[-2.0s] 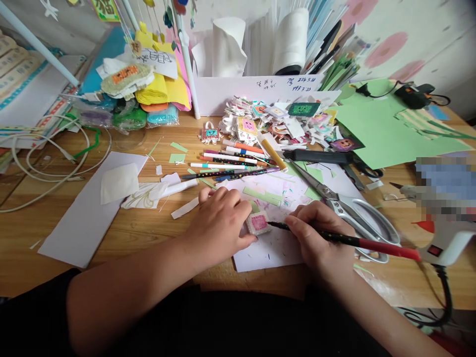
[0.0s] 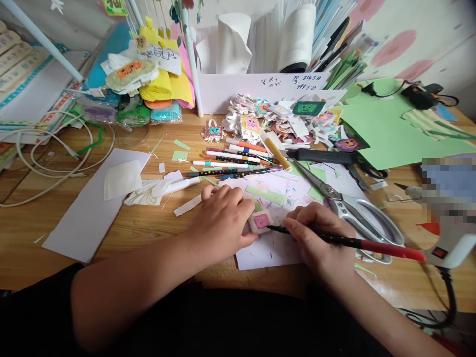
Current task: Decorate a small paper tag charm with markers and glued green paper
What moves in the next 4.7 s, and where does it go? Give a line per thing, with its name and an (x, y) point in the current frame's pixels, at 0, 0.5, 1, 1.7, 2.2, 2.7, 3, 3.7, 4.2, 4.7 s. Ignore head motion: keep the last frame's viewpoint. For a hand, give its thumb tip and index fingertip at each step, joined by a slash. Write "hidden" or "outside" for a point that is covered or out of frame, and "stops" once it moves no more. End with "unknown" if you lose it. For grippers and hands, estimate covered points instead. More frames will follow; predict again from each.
small white paper tag charm with pink drawing and green loop: (260, 221) (260, 221) (260, 222) (261, 222) (258, 221) (259, 221) (260, 221) (263, 201) (268, 205) (267, 205)
black brush pen with red end: (346, 242) (327, 239) (336, 232) (340, 237) (333, 237) (337, 229) (338, 227) (348, 216) (343, 212) (348, 208)
left hand: (255, 234)/(245, 217) (257, 234)/(245, 217) (257, 235)/(246, 217) (257, 235)/(245, 216) (257, 236)/(246, 215) (257, 241)/(246, 215) (256, 238)/(248, 212) (244, 209)/(253, 197) (247, 211)/(257, 201) (248, 209)/(257, 202)
right hand: (282, 220)/(298, 237) (279, 217)/(292, 231) (283, 210)/(293, 223) (285, 213)/(297, 228) (284, 214)/(296, 229) (289, 209)/(301, 224) (294, 204)/(303, 223) (323, 216)/(320, 206) (318, 208)/(315, 207) (325, 202)/(323, 209)

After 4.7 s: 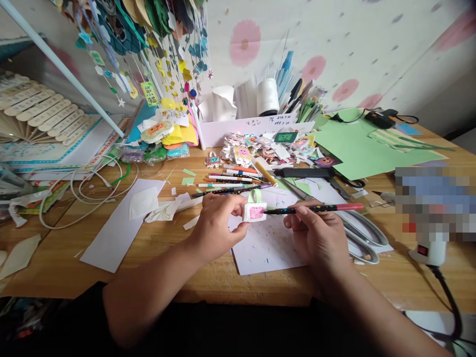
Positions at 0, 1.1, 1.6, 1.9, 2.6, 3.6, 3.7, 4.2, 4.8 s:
black brush pen with red end: (312, 209) (308, 212) (325, 240) (321, 255) (326, 250) (327, 254) (320, 248) (329, 242) (329, 251)
right hand: (296, 206)/(297, 212) (299, 211)/(294, 215) (284, 228)/(284, 221) (279, 237)/(278, 227) (284, 232)/(283, 228) (281, 234)/(279, 229) (282, 233)/(280, 228) (289, 229)/(287, 223) (285, 234)/(284, 226)

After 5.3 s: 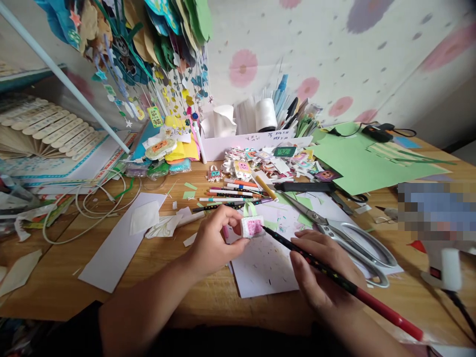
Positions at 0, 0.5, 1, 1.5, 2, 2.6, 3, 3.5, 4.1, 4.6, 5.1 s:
small white paper tag charm with pink drawing and green loop: (252, 226) (246, 223) (246, 215) (252, 226) (242, 212) (204, 183) (218, 192) (225, 199) (246, 217) (252, 221) (252, 224)
black brush pen with red end: (338, 280) (362, 271) (305, 242) (279, 231) stops
left hand: (244, 238)/(241, 223) (237, 232)/(238, 219) (237, 225)/(232, 212) (241, 236)/(236, 219) (233, 223)/(227, 206) (203, 195)/(193, 183) (214, 203)/(205, 190) (220, 210)/(213, 194) (237, 228)/(233, 211) (244, 235)/(238, 209) (240, 232)/(241, 214)
right hand: (290, 251)/(288, 243) (330, 261)/(314, 251) (311, 241)/(290, 224) (262, 253)/(261, 205) (261, 229)/(260, 232) (291, 201)/(275, 207) (278, 217)/(283, 222) (273, 215)/(266, 200) (257, 236)/(257, 201) (259, 233)/(261, 215) (260, 235)/(260, 217)

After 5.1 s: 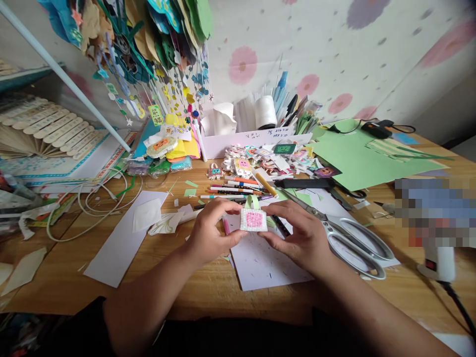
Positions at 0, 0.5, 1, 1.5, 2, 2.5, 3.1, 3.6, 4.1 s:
small white paper tag charm with pink drawing and green loop: (254, 219) (252, 217) (251, 215) (251, 218) (238, 211) (233, 208) (220, 192) (208, 186) (221, 191)
black brush pen with blue cap: hidden hidden hidden hidden hidden hidden (244, 202) (258, 189) (291, 175)
left hand: (241, 228)/(242, 210) (243, 228)/(240, 207) (242, 227)/(238, 207) (244, 233)/(238, 202) (231, 222)/(233, 205) (226, 218)/(228, 203) (221, 207)/(211, 191) (213, 198)/(200, 187) (227, 202)/(214, 193)
right hand: (261, 230)/(261, 212) (261, 232)/(261, 204) (262, 230)/(261, 205) (261, 229)/(260, 212) (283, 208)/(280, 210) (305, 195)/(298, 191) (261, 199)/(253, 203) (277, 195)/(271, 192) (283, 181)/(270, 181)

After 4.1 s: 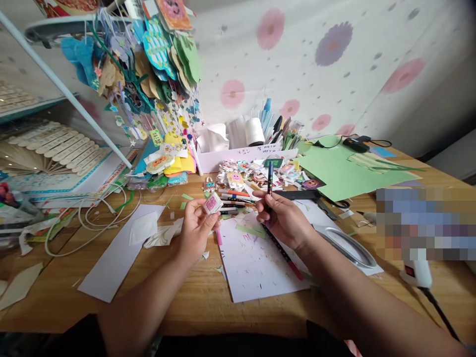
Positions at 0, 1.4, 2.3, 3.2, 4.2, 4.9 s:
small white paper tag charm with pink drawing and green loop: (213, 203) (213, 214) (245, 249) (185, 188) (211, 201) (226, 206)
black brush pen with blue cap: (270, 188) (235, 191) (274, 218) (201, 191) (224, 205) hidden
white marker with teal ends: (218, 209) (218, 209) (218, 209) (218, 209) (230, 219) (228, 223)
left hand: (218, 214)/(207, 205) (210, 230)/(207, 209) (239, 272)/(237, 237) (184, 197)/(184, 192) (209, 210)/(209, 199) (220, 211)/(224, 211)
right hand: (266, 194)/(256, 194) (284, 187)/(284, 185) (244, 228)/(246, 234) (231, 215)/(226, 222) (239, 222)/(232, 220) (235, 225)/(233, 229)

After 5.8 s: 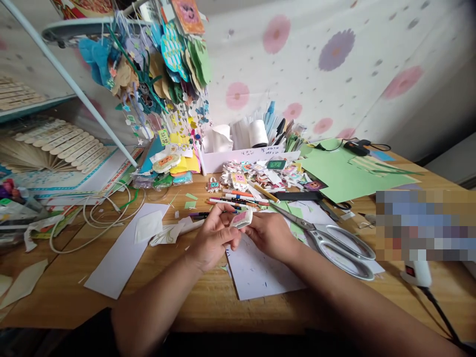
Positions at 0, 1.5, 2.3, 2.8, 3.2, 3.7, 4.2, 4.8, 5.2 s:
left hand: (240, 228)/(233, 214) (241, 231)/(231, 213) (242, 232)/(232, 214) (244, 235)/(234, 215) (243, 237)/(235, 216) (242, 237)/(234, 217) (243, 237)/(233, 216) (242, 234)/(232, 214) (241, 232)/(231, 213)
right hand: (239, 225)/(240, 229) (267, 216)/(276, 218) (269, 218)/(277, 221) (269, 216)/(278, 219) (271, 214)/(279, 218) (273, 212)/(280, 216) (273, 212)/(281, 216) (275, 213)/(282, 215) (272, 216)/(281, 220)

